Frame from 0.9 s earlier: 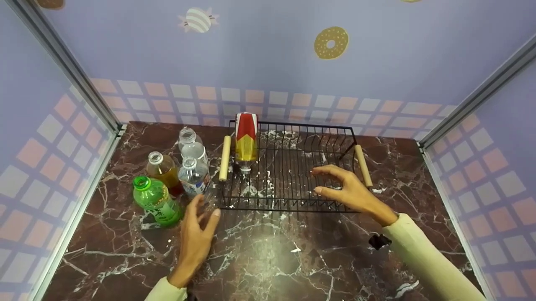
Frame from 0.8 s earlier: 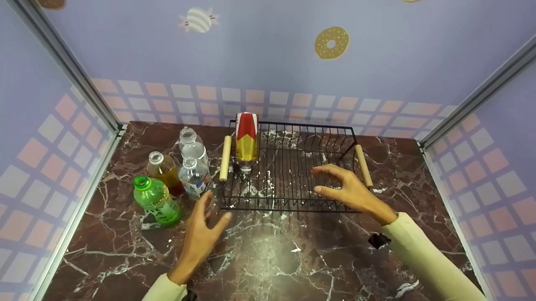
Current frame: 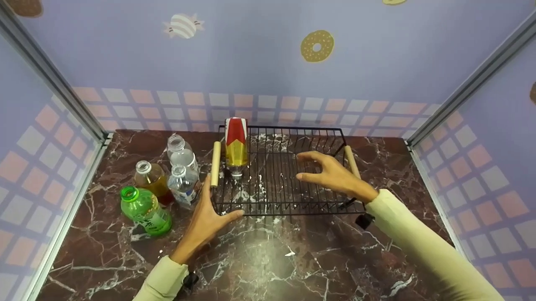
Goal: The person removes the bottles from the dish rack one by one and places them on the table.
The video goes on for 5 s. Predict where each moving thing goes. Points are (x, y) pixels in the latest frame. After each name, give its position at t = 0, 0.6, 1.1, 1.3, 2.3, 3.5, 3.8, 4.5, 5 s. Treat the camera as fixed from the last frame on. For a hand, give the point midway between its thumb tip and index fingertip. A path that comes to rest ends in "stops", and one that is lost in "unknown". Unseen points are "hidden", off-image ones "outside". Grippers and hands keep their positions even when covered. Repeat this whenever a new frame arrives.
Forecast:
bottle with red and yellow label: (236, 145) (236, 145) (236, 145) (236, 145) (235, 144) (266, 138) (291, 146) (312, 156) (307, 164)
right hand: (295, 163) (283, 156) (266, 152) (258, 152) (238, 151) (265, 145) (290, 152) (312, 164) (310, 173)

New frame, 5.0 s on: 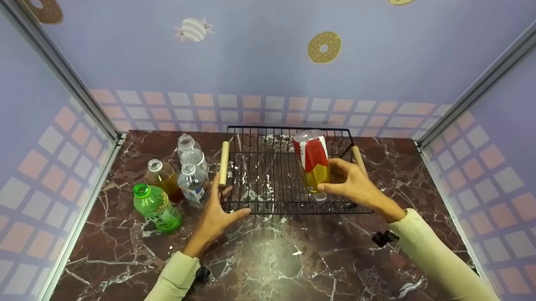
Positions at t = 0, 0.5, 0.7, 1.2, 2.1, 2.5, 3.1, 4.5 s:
bottle with red and yellow label: (314, 163) (312, 171) (309, 178) (305, 189) (298, 216) (294, 220) (276, 221) (190, 221)
left hand: (231, 186) (237, 189) (251, 187) (279, 176) (291, 210) (290, 220) (270, 219) (190, 220)
right hand: (317, 172) (317, 181) (315, 188) (312, 198) (309, 212) (306, 212) (311, 196) (315, 188)

